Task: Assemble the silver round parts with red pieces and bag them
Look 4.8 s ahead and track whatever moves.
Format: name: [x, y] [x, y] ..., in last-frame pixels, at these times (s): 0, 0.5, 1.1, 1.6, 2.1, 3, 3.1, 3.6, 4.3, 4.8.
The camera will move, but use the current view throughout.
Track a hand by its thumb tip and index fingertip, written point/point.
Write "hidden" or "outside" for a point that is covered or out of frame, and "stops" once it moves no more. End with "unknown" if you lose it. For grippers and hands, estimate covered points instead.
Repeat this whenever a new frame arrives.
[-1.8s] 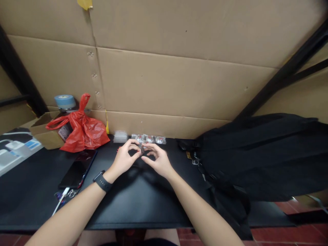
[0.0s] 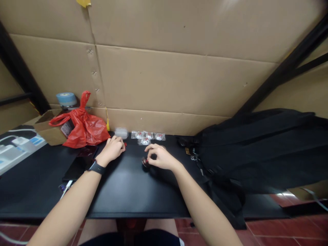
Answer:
silver round disc: [145, 162] [147, 162] [144, 161] [144, 161] [144, 161] [144, 161] [144, 161] [142, 160] [144, 149] [143, 150]
silver round disc: hidden hidden [161, 148] [157, 142] [141, 145] [143, 151] [141, 152] [138, 148] [142, 149] [142, 150]
small red piece: [146, 161] [145, 160] [144, 160] [144, 160] [144, 160] [143, 159] [143, 158] [143, 158] [146, 148] [148, 150]
small red piece: [125, 145] [147, 166] [139, 148] [140, 145] [140, 146] [143, 150] [143, 152] [136, 148] [140, 149] [141, 150]
left hand: [125, 148]/[124, 150] [146, 167]/[146, 169] [138, 149]/[139, 150] [139, 146]/[140, 147] [140, 147]/[141, 148] [143, 152]/[144, 149] [143, 154]/[144, 152] [135, 148]/[136, 149] [141, 150]/[141, 152] [142, 151]/[142, 152]
right hand: [148, 160]/[149, 162] [147, 157]/[149, 160] [162, 152]/[160, 148] [154, 148]/[153, 141] [141, 154]/[143, 146] [145, 149]/[145, 152] [145, 150]/[145, 152] [144, 160]/[143, 160] [144, 148]/[144, 148] [144, 152]/[142, 146]

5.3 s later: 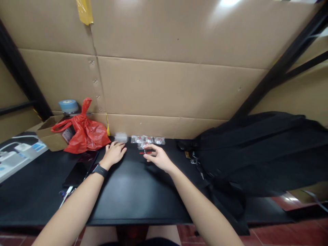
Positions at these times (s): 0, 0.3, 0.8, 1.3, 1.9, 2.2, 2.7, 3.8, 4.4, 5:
silver round disc: [145, 152] [148, 148] [154, 144] [156, 161] [153, 161] [150, 162] [146, 161] [143, 151] [142, 152] [142, 155]
silver round disc: [145, 152] [147, 148] [153, 144] [155, 162] [153, 162] [150, 162] [146, 161] [143, 152] [142, 152] [142, 155]
small red piece: [149, 153] [151, 150] [158, 145] [157, 160] hidden hidden hidden hidden hidden hidden
small red piece: [141, 154] [144, 150] [151, 145] hidden hidden hidden hidden hidden hidden hidden
small clear plastic bag: [121, 137] [120, 134] [143, 159] [142, 156] [142, 156] [141, 156] [140, 154] [141, 152] [142, 154] [141, 156]
left hand: [126, 148]/[127, 146] [121, 142]/[124, 138] [149, 169]/[144, 168] [144, 173]/[150, 168] [141, 178]/[149, 170] [141, 179]/[149, 172] [140, 177]/[149, 169] [140, 176]/[145, 170] [137, 160]/[140, 158] [136, 158]/[134, 161]
right hand: [144, 156]/[144, 149] [146, 154]/[146, 147] [153, 149]/[153, 142] [156, 168]/[152, 162] [149, 169]/[150, 162] [153, 170]/[149, 162] [150, 163]/[147, 159] [144, 155]/[144, 151] [149, 158]/[147, 158] [148, 155]/[147, 155]

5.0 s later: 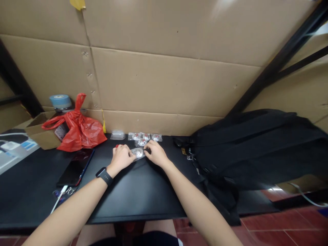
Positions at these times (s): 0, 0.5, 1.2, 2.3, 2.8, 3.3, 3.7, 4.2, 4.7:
silver round disc: [139, 152] [137, 152] [140, 147] [151, 142] [151, 142] [151, 142] hidden hidden hidden
silver round disc: [139, 152] [137, 152] [140, 147] [151, 142] [151, 142] [151, 142] hidden hidden hidden
silver round disc: hidden hidden hidden [156, 149] [157, 150] [159, 146] [153, 144] [143, 145] [141, 148]
small red piece: hidden hidden hidden hidden [120, 147] [121, 148] [122, 149] [134, 146] [139, 148]
small clear plastic bag: [138, 153] [137, 152] [140, 147] [152, 141] stops
left hand: [133, 155]/[131, 159] [133, 155]/[135, 150] [135, 150]/[134, 140] [138, 169]/[140, 162] [119, 148]/[121, 145] [119, 149]/[121, 149] [119, 149]/[120, 150] [131, 145]/[132, 146] [138, 148]/[139, 148]
right hand: [145, 153]/[144, 153] [142, 156]/[139, 152] [144, 148]/[146, 144] [156, 142]/[158, 140] [156, 155]/[156, 151] [156, 149]/[156, 144] [151, 149]/[151, 143] [142, 152]/[142, 142] [139, 158]/[141, 144]

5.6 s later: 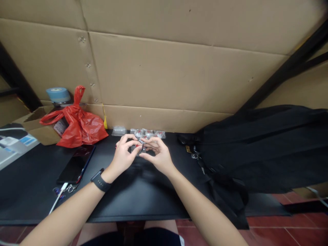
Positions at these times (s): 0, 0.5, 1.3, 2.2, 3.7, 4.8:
silver round disc: [142, 147] [142, 146] [152, 146] [151, 153] stops
silver round disc: hidden hidden hidden [163, 149] [143, 147] [143, 149]
small red piece: [141, 146] [141, 146] [153, 144] [152, 149] hidden hidden
small red piece: hidden hidden hidden [123, 144] [141, 146] [144, 149]
left hand: [140, 146]/[141, 147] [139, 145]/[140, 146] [121, 137]/[125, 133] [123, 141]/[123, 144] [141, 146]/[136, 144] [146, 152]/[146, 149]
right hand: [140, 157]/[147, 144] [145, 148]/[142, 149] [155, 142]/[155, 144] [162, 154]/[161, 148] [141, 157]/[144, 144] [147, 147]/[146, 151]

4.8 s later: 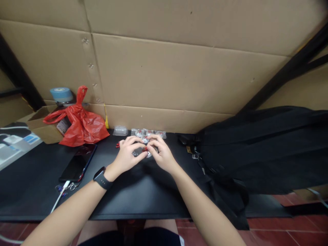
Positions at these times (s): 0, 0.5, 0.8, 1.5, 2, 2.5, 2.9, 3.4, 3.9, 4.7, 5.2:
silver round disc: [149, 154] [152, 151] [152, 153] [147, 145] [146, 147] [150, 146] [156, 157] [152, 157] [148, 156] [143, 151] [142, 151]
silver round disc: [144, 148] [140, 143] [138, 143] [144, 145] [145, 147] [149, 146] [155, 158] [152, 158] [148, 157] [143, 150] [142, 151]
small red piece: hidden [153, 149] [152, 147] [149, 142] hidden hidden hidden hidden hidden hidden hidden
small red piece: [145, 149] [138, 142] [137, 142] [142, 144] hidden hidden hidden hidden hidden hidden hidden
left hand: [147, 152]/[147, 149] [138, 142]/[138, 143] [137, 142]/[137, 143] [141, 145]/[142, 145] [141, 146]/[142, 147] [140, 165]/[141, 163] [143, 172]/[149, 164] [141, 173]/[149, 165] [140, 174]/[148, 168] [130, 160]/[139, 158] [133, 152]/[133, 154]
right hand: [148, 146]/[147, 150] [153, 150]/[153, 150] [153, 152]/[152, 150] [148, 145]/[148, 145] [148, 145]/[143, 141] [149, 152]/[145, 145] [157, 163]/[152, 153] [153, 163]/[147, 158] [151, 161]/[145, 154] [151, 156]/[146, 157] [148, 154]/[147, 155]

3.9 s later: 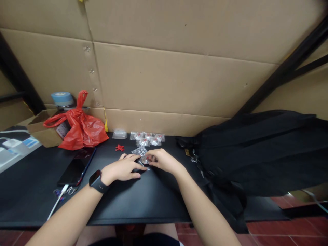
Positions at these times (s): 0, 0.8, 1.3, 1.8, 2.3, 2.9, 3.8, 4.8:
silver round disc: [147, 159] [142, 153] [141, 154] [140, 154] [142, 153] [148, 145] [147, 146] hidden
silver round disc: [147, 160] [142, 153] [141, 154] [140, 154] [142, 153] [148, 145] [147, 146] hidden
silver round disc: hidden hidden hidden hidden hidden hidden [155, 148] [145, 151]
small red piece: hidden hidden hidden hidden hidden hidden [126, 149] [129, 159]
small clear plastic bag: [141, 156] [141, 158] [139, 153] [140, 153] [142, 153] [148, 144] [147, 146] hidden
left hand: [139, 177]/[147, 171] [129, 164]/[138, 161] [132, 155]/[132, 157] [134, 152]/[136, 154] [134, 154]/[137, 148] [116, 143]/[118, 142] [126, 149]/[125, 150] [130, 157]/[128, 159]
right hand: [150, 164]/[144, 157] [150, 159]/[144, 160] [147, 157]/[146, 158] [146, 157]/[143, 154] [147, 154]/[145, 147] [155, 148]/[157, 144] [151, 154]/[151, 145] [143, 158]/[142, 149]

